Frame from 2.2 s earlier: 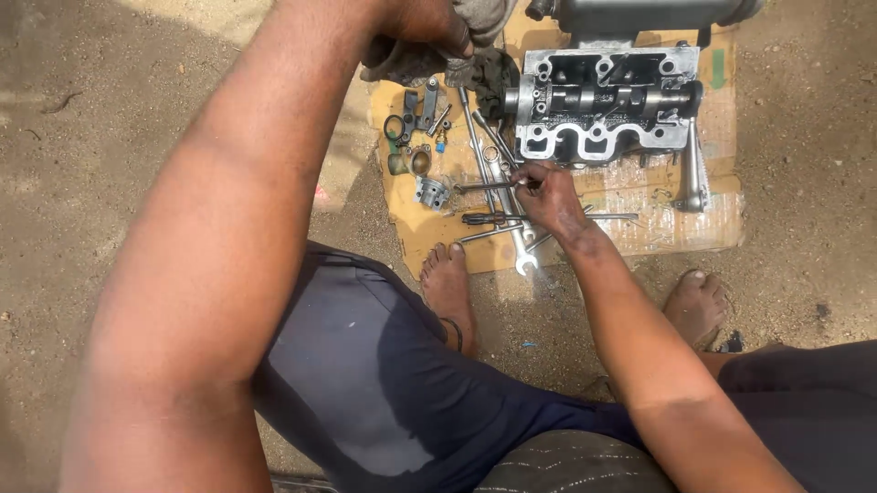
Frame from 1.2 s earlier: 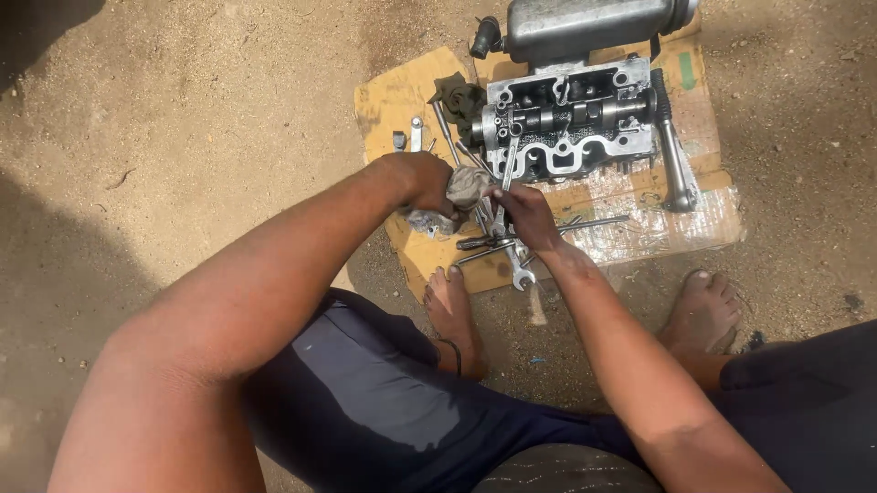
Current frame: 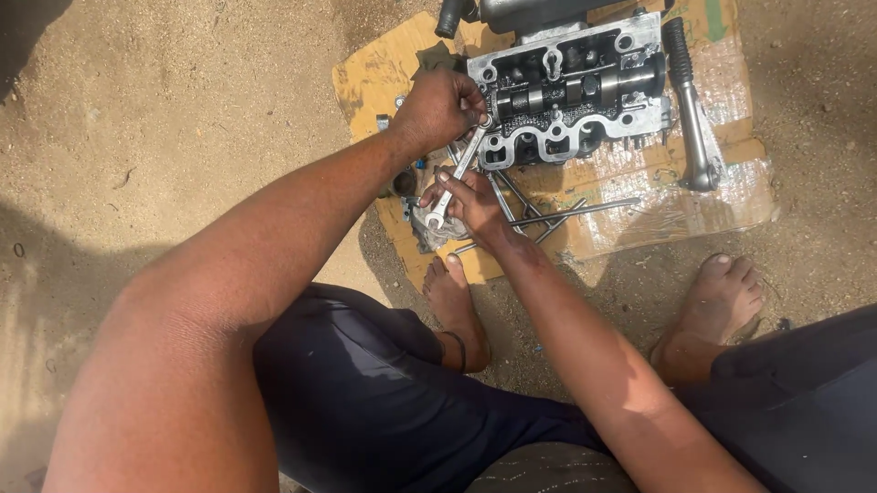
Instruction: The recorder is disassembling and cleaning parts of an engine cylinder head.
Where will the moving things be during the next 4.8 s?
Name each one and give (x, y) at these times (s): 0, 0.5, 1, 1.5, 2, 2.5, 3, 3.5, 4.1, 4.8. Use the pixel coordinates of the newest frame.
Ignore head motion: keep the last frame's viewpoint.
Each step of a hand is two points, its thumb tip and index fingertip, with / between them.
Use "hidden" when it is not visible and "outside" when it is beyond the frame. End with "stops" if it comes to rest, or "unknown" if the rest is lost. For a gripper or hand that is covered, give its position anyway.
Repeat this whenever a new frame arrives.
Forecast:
small silver combination wrench: (459, 173) (463, 176) (452, 166) (439, 174) (456, 175) (447, 169) (420, 160) (430, 170) (432, 162) (447, 216)
left hand: (484, 119)/(479, 112) (478, 114)/(485, 112) (471, 111)/(483, 107) (451, 119)/(473, 112) (448, 110)/(449, 103) (436, 118)/(445, 108) (438, 102)/(442, 96) (444, 108)/(447, 104) (433, 109)/(442, 96) (442, 70)/(424, 67)
right hand: (442, 173)/(438, 188) (452, 174)/(438, 193) (437, 182)/(428, 186) (431, 190)/(424, 182) (449, 176)/(443, 184) (443, 174)/(436, 188) (400, 180)/(395, 173) (425, 181)/(416, 198) (425, 184)/(421, 201) (556, 218)/(467, 221)

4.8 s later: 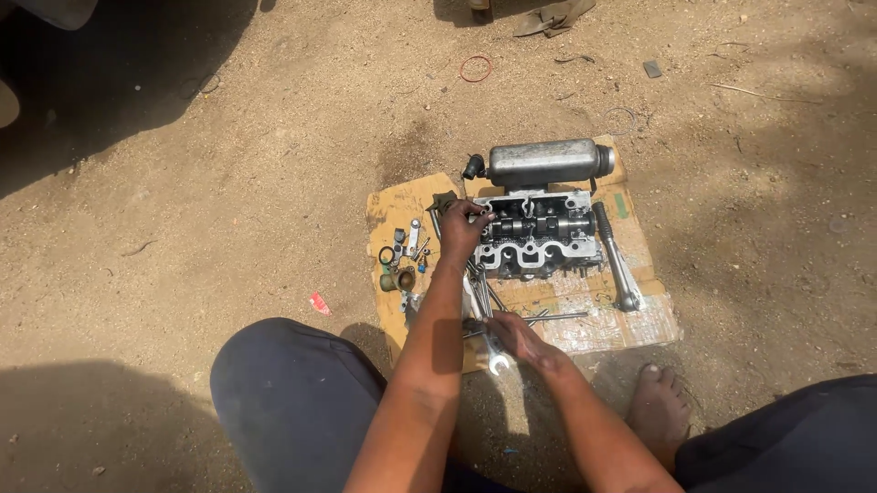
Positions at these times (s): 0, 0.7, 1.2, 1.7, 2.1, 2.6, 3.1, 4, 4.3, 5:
small silver combination wrench: (480, 310) (517, 376) outside outside outside outside outside stops
left hand: (493, 217)/(480, 213) (502, 224)/(500, 202) (501, 229)/(498, 215) stops
right hand: (564, 325)/(493, 318) (535, 353)/(545, 357) (651, 454)/(647, 447) (667, 486)/(651, 461) (655, 464)/(651, 461) (660, 446)/(666, 440) (659, 460)/(661, 455) (642, 446)/(651, 435) (655, 480)/(648, 470) (638, 475)/(647, 475)

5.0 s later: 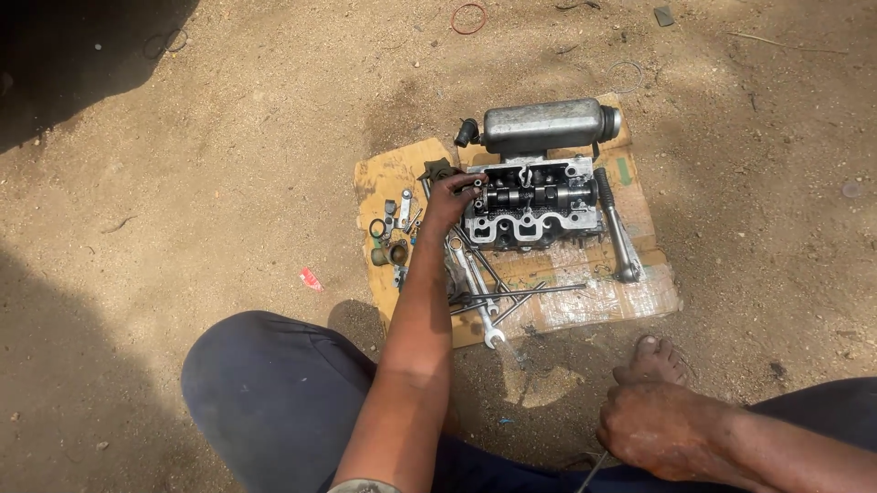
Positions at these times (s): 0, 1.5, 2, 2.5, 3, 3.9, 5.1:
small silver combination wrench: (600, 460) (594, 464) (593, 458) (595, 453) (579, 418) (521, 323) (506, 324)
dirty grey rag: (451, 281) (451, 281) (456, 271) (441, 272) (450, 277) (491, 187) (489, 195)
left hand: (479, 192)/(483, 176) (440, 174)/(448, 173) (451, 271)/(444, 267) (445, 283)/(441, 278) (440, 252)/(438, 251) (497, 189)/(485, 171) (490, 199)/(482, 177)
right hand: (629, 432)/(638, 430) (642, 435)/(636, 431) (624, 401)/(638, 361) (625, 371)/(619, 342) (611, 396)/(609, 388) (543, 326)/(535, 331) (525, 323)/(527, 330)

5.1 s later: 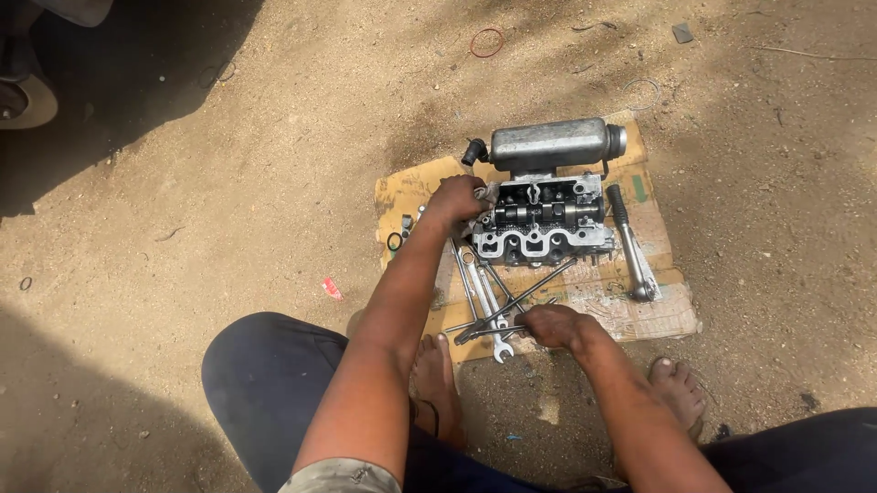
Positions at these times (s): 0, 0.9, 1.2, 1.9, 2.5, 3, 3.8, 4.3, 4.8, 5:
small silver combination wrench: (507, 329) (510, 329) (512, 330) (507, 318) (501, 272) (508, 272) (462, 270) (458, 262) (454, 296) (453, 300)
dirty grey rag: (484, 201) (484, 201) (479, 195) (451, 286) (451, 286) (454, 272) (443, 296) stops
left hand: (490, 207)/(483, 186) (486, 201)/(482, 185) (486, 193)/(472, 186) (457, 234)/(448, 232) (449, 230)/(466, 225) (444, 276)/(452, 264) (487, 232)/(489, 226) (486, 234)/(489, 228) (478, 245)/(489, 230) (476, 240)/(482, 229)
right hand: (525, 328)/(529, 335) (534, 326)/(530, 333) (533, 327)/(529, 333) (520, 319)/(524, 327) (513, 281)/(509, 291) (519, 280)/(516, 292) (452, 282)/(451, 278) (444, 273)/(444, 275) (451, 322)/(447, 315) (450, 326)/(452, 320)

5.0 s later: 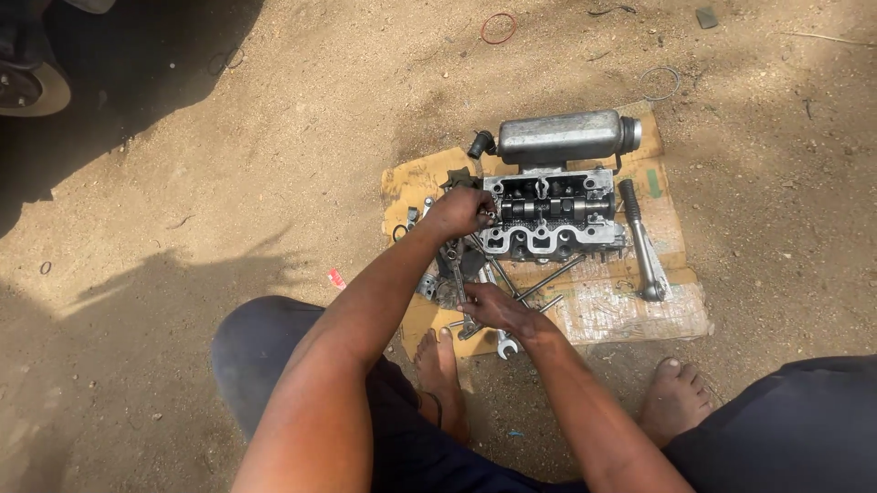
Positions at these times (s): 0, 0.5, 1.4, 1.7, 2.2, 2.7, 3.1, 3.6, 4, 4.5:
small silver combination wrench: (459, 279) (456, 288) (459, 297) stops
right hand: (456, 304)/(458, 299) (457, 313)/(460, 306) (460, 319)/(458, 307) stops

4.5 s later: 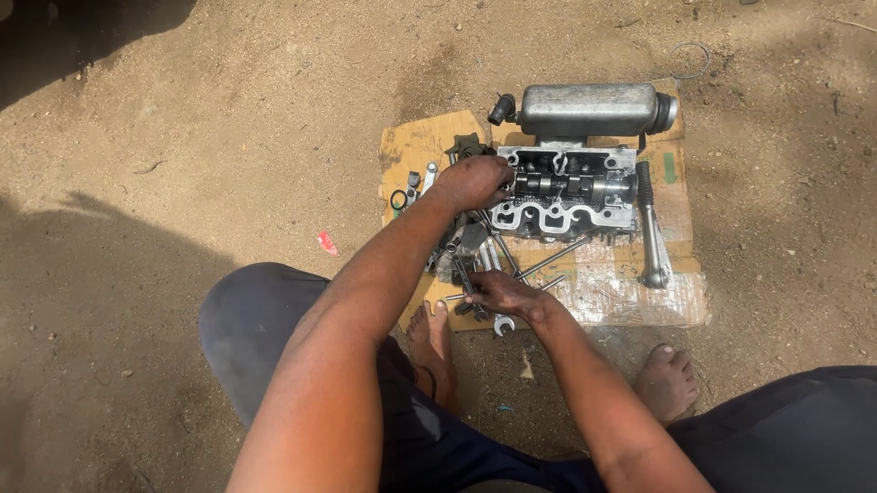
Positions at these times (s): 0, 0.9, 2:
small silver combination wrench: (465, 277) (463, 275) (480, 289)
left hand: (501, 196)/(508, 182) (500, 198)/(504, 182) (444, 264)/(441, 256)
right hand: (463, 299)/(461, 283) (461, 299)/(465, 290) (477, 301)/(480, 303)

